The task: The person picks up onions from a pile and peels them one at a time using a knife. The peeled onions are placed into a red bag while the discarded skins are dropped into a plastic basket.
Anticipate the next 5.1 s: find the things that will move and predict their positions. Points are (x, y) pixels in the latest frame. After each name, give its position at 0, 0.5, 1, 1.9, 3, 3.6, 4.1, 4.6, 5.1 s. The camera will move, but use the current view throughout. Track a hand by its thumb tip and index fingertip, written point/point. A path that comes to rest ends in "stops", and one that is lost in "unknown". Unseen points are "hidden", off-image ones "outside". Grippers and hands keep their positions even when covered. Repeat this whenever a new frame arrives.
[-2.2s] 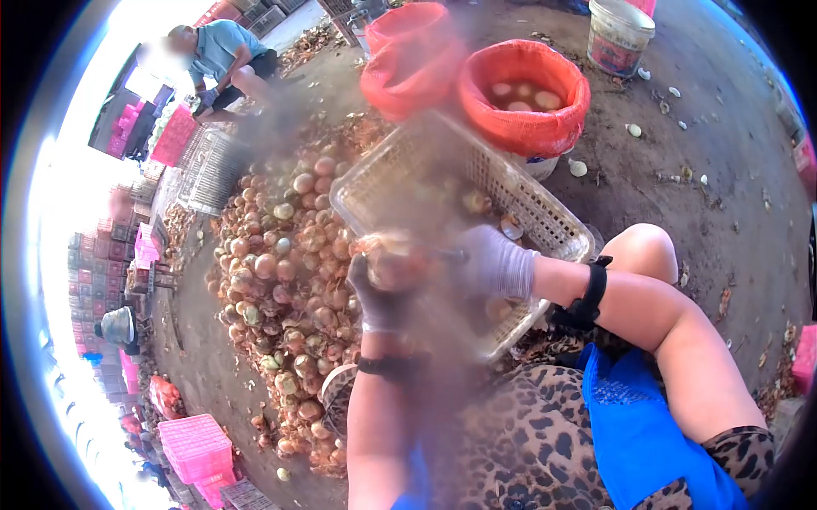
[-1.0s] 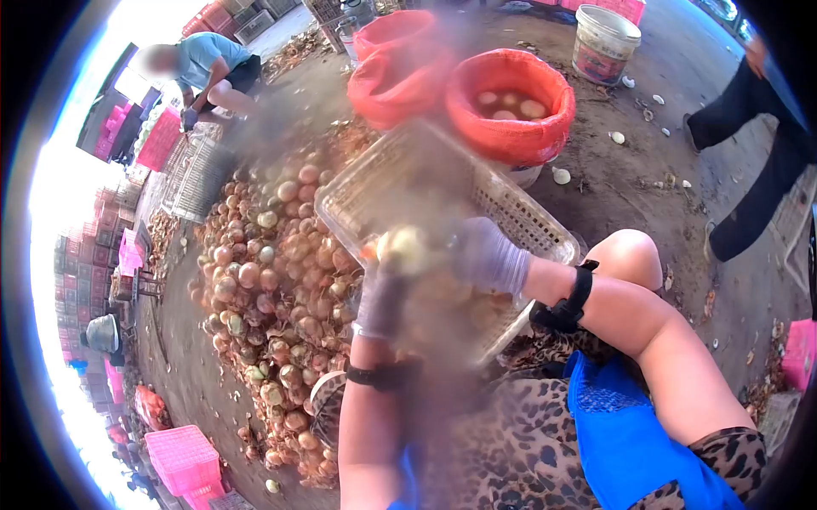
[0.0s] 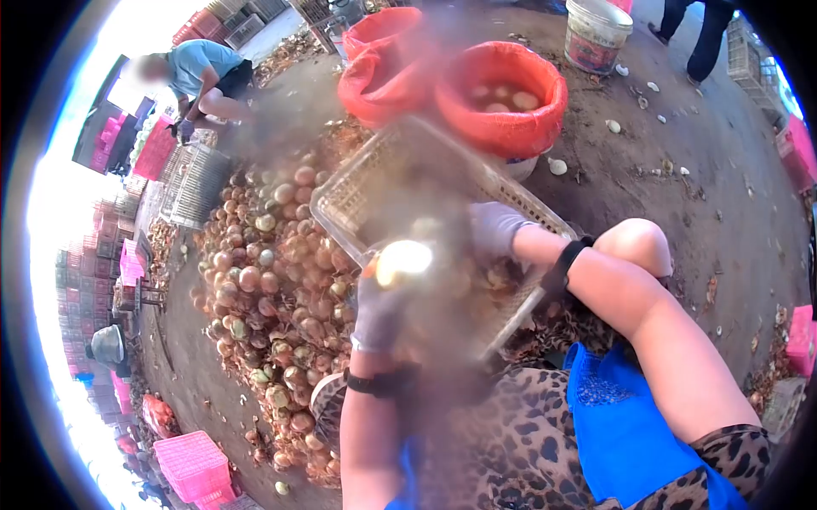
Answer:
small metal knife: (418, 253) (415, 246) (402, 244) (417, 235) (419, 207) (430, 184) (463, 171) (423, 222) (439, 206)
onion: (403, 264) (366, 235) (367, 238) (381, 231) (379, 246) (396, 256) (363, 248) (396, 244) (407, 239)
left hand: (415, 277)/(410, 247) (369, 241)/(370, 217) (350, 246)/(375, 225) (353, 249)/(397, 221) (367, 248)/(377, 225) (378, 245)/(406, 235) (346, 250)/(373, 226) (410, 247)/(394, 217) (429, 239)/(402, 215)
right hand: (463, 238)/(454, 225) (426, 267)/(417, 253) (422, 264)/(423, 238) (413, 249)/(404, 215) (413, 230)/(405, 224) (426, 241)/(421, 234) (453, 209)/(460, 204) (425, 245)/(415, 229) (442, 227)/(441, 219)

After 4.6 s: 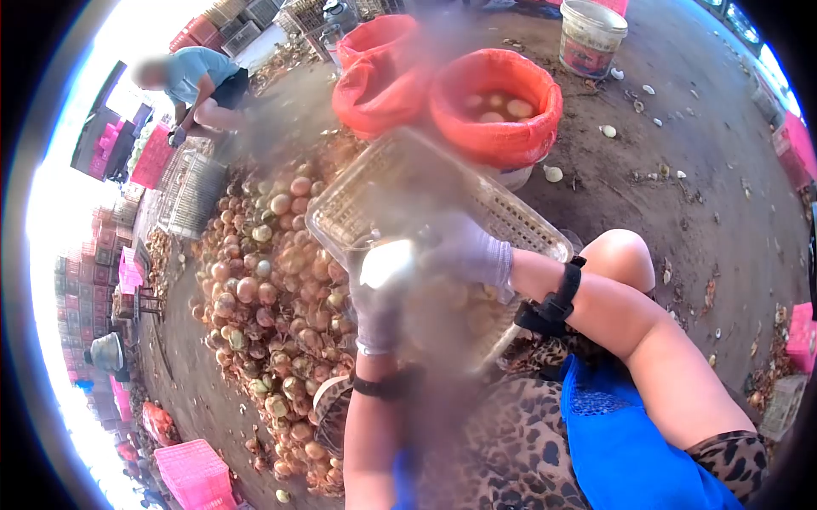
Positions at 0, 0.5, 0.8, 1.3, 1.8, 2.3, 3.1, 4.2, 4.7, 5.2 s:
small metal knife: (415, 240) (431, 222) (449, 213) (430, 184) (472, 206) (459, 250) (351, 268) (404, 239) (390, 196) (410, 195)
onion: (388, 263) (400, 257) (368, 262) (386, 261) (506, 90) hidden hidden hidden hidden hidden
onion: hidden hidden hidden hidden hidden hidden (308, 314) (341, 246) (355, 250) (366, 261)
left hand: (402, 267)/(386, 235) (421, 256)/(395, 232) (380, 265)/(371, 238) (356, 265)/(389, 235) (368, 140)/(403, 122) (321, 398)/(320, 393) (286, 309)/(306, 305) (339, 247)/(355, 228) (359, 256)/(346, 220) (328, 241)/(335, 244)
right hand: (417, 264)/(407, 246) (434, 244)/(434, 235) (451, 237)/(443, 223) (440, 257)/(416, 238) (472, 228)/(460, 211) (474, 275)/(472, 250) (367, 306)/(361, 281) (396, 264)/(386, 230) (397, 227)/(386, 236) (407, 219)/(397, 233)

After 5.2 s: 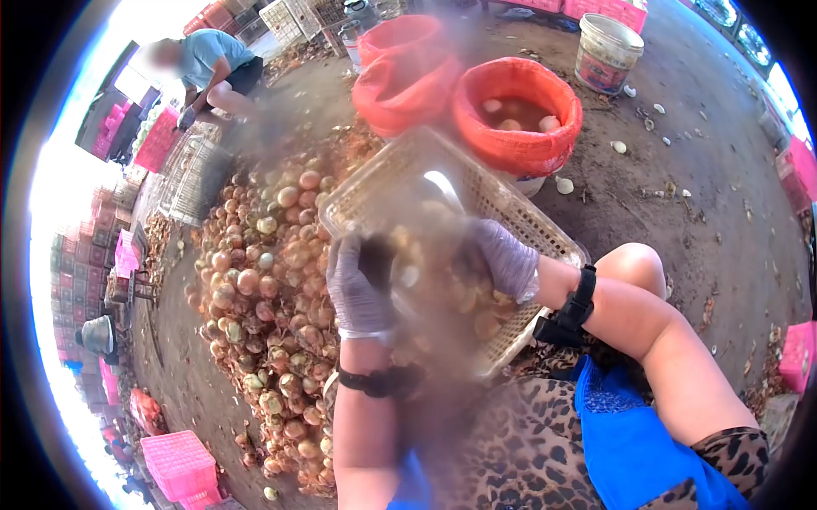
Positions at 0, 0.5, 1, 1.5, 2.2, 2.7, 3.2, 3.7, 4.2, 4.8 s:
small metal knife: (448, 194) (451, 225) (435, 258) (425, 245) (432, 245) (425, 253) (457, 190) (490, 126) (436, 222) (419, 253)
onion: (398, 258) (383, 230) (374, 236) (371, 227) (394, 243) (384, 249) (404, 241) (394, 234) (392, 227) (406, 232)
left hand: (358, 234)/(366, 238) (395, 248)/(380, 202) (362, 255)/(362, 205) (315, 230)/(358, 197) (371, 234)/(400, 219) (349, 250)/(389, 226) (379, 245)/(408, 230) (385, 241)/(400, 213) (410, 233)/(408, 207) (424, 241)/(419, 208)
right hand: (445, 217)/(431, 232) (441, 241)/(438, 238) (441, 276)/(449, 269) (441, 262)/(452, 261) (462, 277)/(464, 265) (460, 281)/(459, 276) (424, 225)/(420, 215) (453, 192)/(449, 181) (426, 243)/(414, 193) (442, 254)/(425, 201)

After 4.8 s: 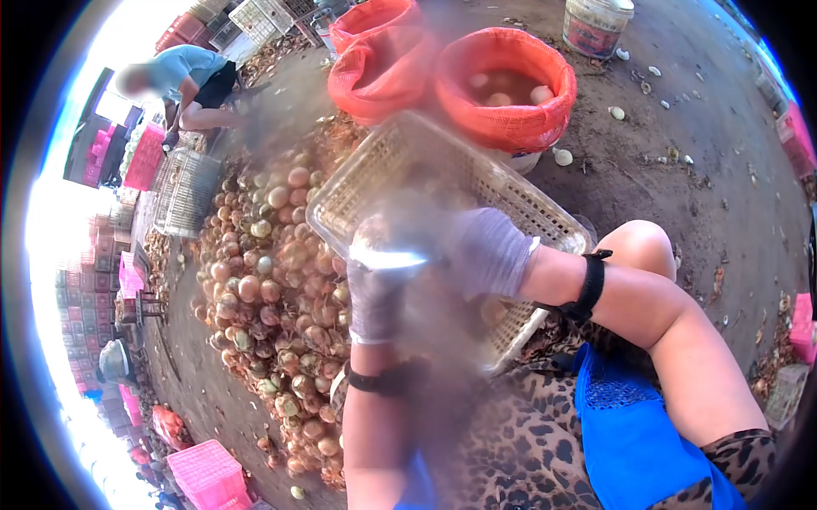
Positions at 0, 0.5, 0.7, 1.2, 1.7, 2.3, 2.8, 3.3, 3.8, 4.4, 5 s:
small metal knife: (406, 260) (417, 242) (461, 208) (412, 265) (381, 238) (433, 184) (460, 190) (463, 189) (451, 198) (461, 219) (459, 210)
onion: (386, 245) (394, 249) (346, 249) (327, 233) (340, 227) (397, 218) (430, 214) (442, 216) (460, 261) (425, 239) (406, 250)
left hand: (405, 255)/(399, 214) (421, 268)/(382, 225) (374, 263)/(343, 225) (334, 238)/(364, 210) (349, 248)/(357, 218) (408, 248)/(402, 204) (361, 206)/(429, 190) (410, 229)/(437, 204) (441, 280)/(431, 243) (442, 258)/(420, 213) (413, 264)/(411, 227)
right hand: (431, 257)/(407, 202) (453, 242)/(435, 210) (454, 235)/(444, 211) (413, 283)/(404, 262) (400, 263)/(402, 242) (428, 211)/(423, 216) (443, 222)/(433, 198) (450, 221)/(439, 199) (475, 258)/(465, 251) (454, 254)/(430, 196) (455, 237)/(431, 210)

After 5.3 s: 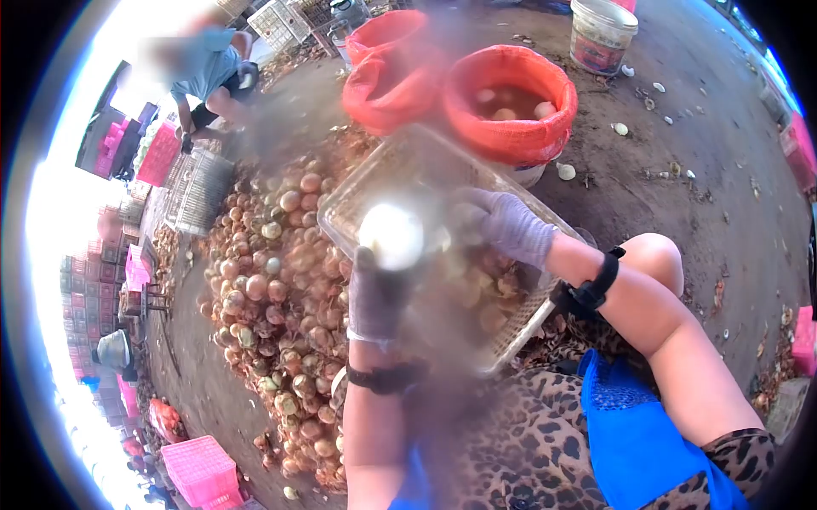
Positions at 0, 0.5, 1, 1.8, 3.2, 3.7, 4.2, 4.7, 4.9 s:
small metal knife: (453, 210) (439, 248) (429, 265) (419, 259) (469, 250) (447, 243) (454, 209) (471, 198) (469, 200)
onion: (392, 237) (384, 230) (392, 251) (397, 256) (408, 237) (399, 225) (424, 240) (456, 246) (457, 251)
left hand: (374, 226)/(404, 215) (353, 235)/(372, 215) (349, 242)/(398, 226) (346, 246)/(409, 236) (375, 231)/(424, 211) (363, 233)/(409, 218) (375, 233)/(436, 211) (410, 248)/(466, 232) (415, 249)/(468, 231)
right hand: (459, 225)/(457, 212) (454, 262)/(445, 256) (456, 281)/(445, 266) (443, 268)/(464, 283) (479, 287)/(471, 276) (466, 262)/(464, 249) (452, 241)/(443, 206) (461, 239)/(449, 213) (460, 241)/(445, 215)

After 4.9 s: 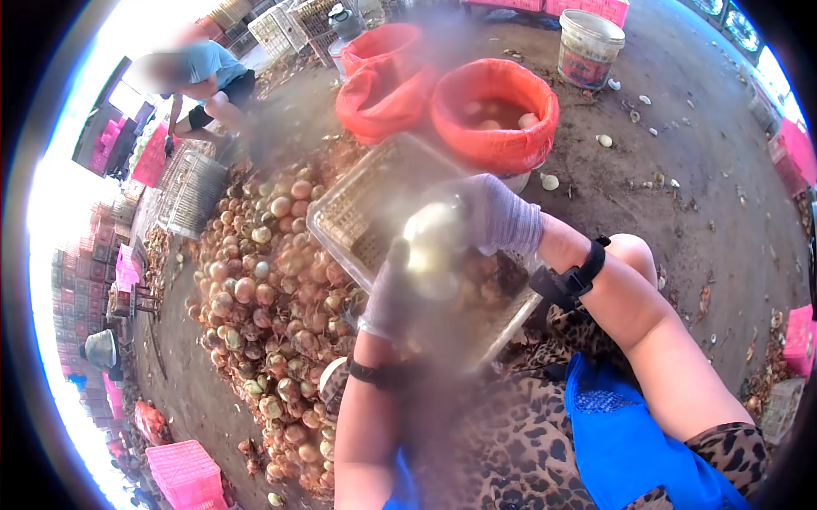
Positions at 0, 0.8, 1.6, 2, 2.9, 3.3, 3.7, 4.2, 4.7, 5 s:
small metal knife: (447, 198) (442, 206) (459, 220) (468, 227) (406, 302) (310, 308) (397, 187) (387, 227) (378, 271) (362, 262)
onion: (434, 242) (408, 226) (464, 135) hidden hidden hidden hidden hidden hidden hidden
onion: hidden hidden hidden hidden (351, 403) (267, 372) (351, 265) (350, 289) (311, 269) (321, 255)
left hand: (395, 238)/(445, 226) (390, 228)/(398, 217) (439, 132)/(467, 130) (270, 285)/(281, 276) (342, 402)/(345, 402) (255, 377)/(246, 343) (371, 281)/(348, 238) (358, 297)/(353, 271) (288, 288)/(326, 253) (295, 271)/(329, 238)
right hand: (437, 235)/(424, 212) (426, 236)/(432, 214) (478, 218)/(480, 218) (462, 248)/(459, 246) (432, 325)/(427, 321) (325, 323)/(328, 319) (405, 211)/(384, 218) (406, 225)/(392, 230) (388, 281)/(393, 274) (392, 281)/(397, 277)

